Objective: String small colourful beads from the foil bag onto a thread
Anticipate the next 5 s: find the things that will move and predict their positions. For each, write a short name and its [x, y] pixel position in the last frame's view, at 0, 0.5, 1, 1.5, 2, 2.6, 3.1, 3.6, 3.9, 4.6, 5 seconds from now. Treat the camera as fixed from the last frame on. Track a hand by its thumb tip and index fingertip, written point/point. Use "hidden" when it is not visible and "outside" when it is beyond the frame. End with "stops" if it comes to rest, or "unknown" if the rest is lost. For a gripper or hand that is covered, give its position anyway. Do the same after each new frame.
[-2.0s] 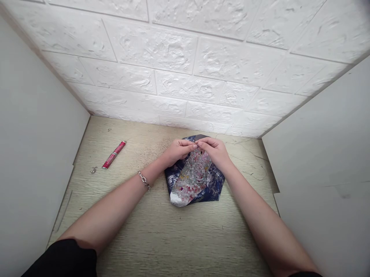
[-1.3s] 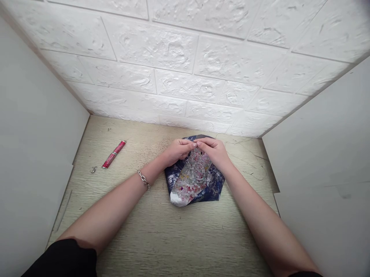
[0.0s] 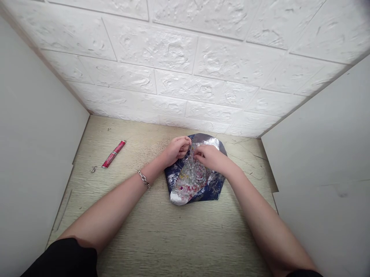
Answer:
thin thread with small beads: [190, 142] [193, 143] [194, 143] [194, 144] [194, 143] [195, 143] [195, 144] [195, 143] [194, 142] [181, 150] [183, 152]
right hand: [197, 156]/[196, 159] [197, 143]/[196, 141] [199, 143]/[197, 141] [197, 144]/[196, 142] [196, 145]/[194, 143] [197, 145]/[193, 144] [197, 144]/[193, 145] [198, 144]/[193, 144] [203, 139]/[200, 145] [185, 159]/[184, 160] [185, 158]/[186, 160]

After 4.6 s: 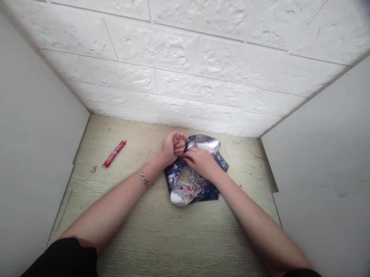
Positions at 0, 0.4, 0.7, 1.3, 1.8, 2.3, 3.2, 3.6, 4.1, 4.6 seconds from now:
thin thread with small beads: [182, 150] [183, 152] [182, 153] [190, 144] [188, 145] [196, 144] [182, 148] [181, 150] [185, 147] [188, 145]
left hand: [178, 131]/[185, 139] [172, 126]/[189, 136] [167, 125]/[186, 134] [173, 127]/[192, 134] [180, 131]/[193, 132] [173, 128]/[193, 129] [174, 128]/[195, 131] [178, 128]/[198, 138] [183, 130]/[197, 144] [172, 125]/[192, 137]
right hand: [185, 159]/[184, 160] [185, 158]/[186, 160] [183, 157]/[185, 158] [194, 145]/[192, 147] [191, 145]/[189, 151] [203, 137]/[200, 144] [177, 160]/[178, 161] [176, 160]/[177, 163] [186, 147]/[184, 153] [193, 142]/[191, 148]

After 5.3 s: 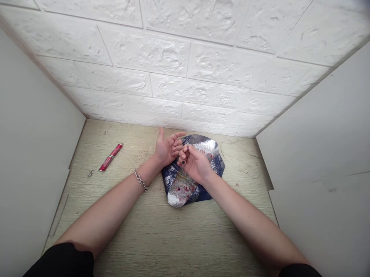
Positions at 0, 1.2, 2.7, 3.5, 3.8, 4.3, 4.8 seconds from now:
thin thread with small beads: [184, 147] [202, 146] [202, 144] [182, 154] [190, 147] [200, 143] [200, 142]
left hand: [162, 127]/[185, 135] [198, 147]/[200, 152] [179, 131]/[199, 140] [178, 134]/[197, 141] [180, 135]/[195, 144] [187, 137]/[200, 146] [198, 151]/[204, 139]
right hand: [188, 146]/[186, 151] [215, 127]/[214, 133] [204, 139]/[205, 148] [181, 156]/[185, 164] [190, 144]/[191, 153] [212, 128]/[211, 137] [208, 132]/[208, 139]

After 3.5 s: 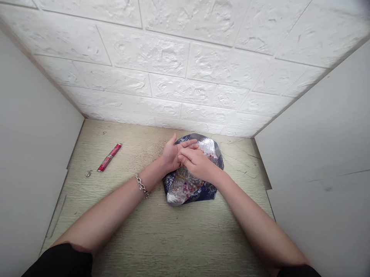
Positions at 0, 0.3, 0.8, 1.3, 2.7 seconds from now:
thin thread with small beads: [181, 154] [189, 147] [199, 143] [199, 142] [196, 142]
left hand: [177, 134]/[196, 141] [179, 135]/[194, 144] [186, 137]/[199, 146] [197, 151]/[203, 139] [192, 143]/[194, 140]
right hand: [180, 156]/[184, 164] [189, 144]/[190, 153] [211, 128]/[210, 137] [206, 132]/[207, 139] [203, 135]/[204, 139]

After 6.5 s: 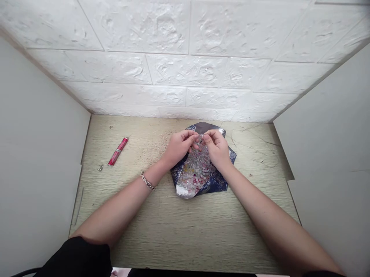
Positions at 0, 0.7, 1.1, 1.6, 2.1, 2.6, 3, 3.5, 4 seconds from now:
left hand: [199, 136]/[199, 139] [198, 136]/[199, 139] [198, 136]/[199, 139] [199, 137]/[200, 140] [199, 138]/[202, 136] [196, 136]/[201, 131] [200, 139]/[192, 119] [203, 144]/[195, 123] [202, 141]/[199, 145]

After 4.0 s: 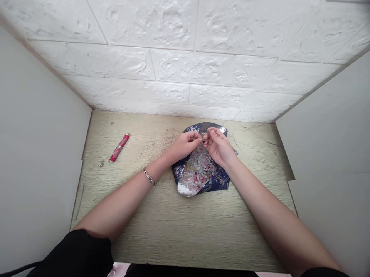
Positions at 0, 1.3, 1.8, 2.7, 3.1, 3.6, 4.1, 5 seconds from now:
right hand: [211, 131]/[209, 131] [205, 136]/[204, 134] [202, 137]/[201, 135] [203, 137]/[202, 137] [205, 137]/[203, 140] [204, 138]/[202, 140] [201, 137]/[200, 134] [198, 142]/[197, 136]

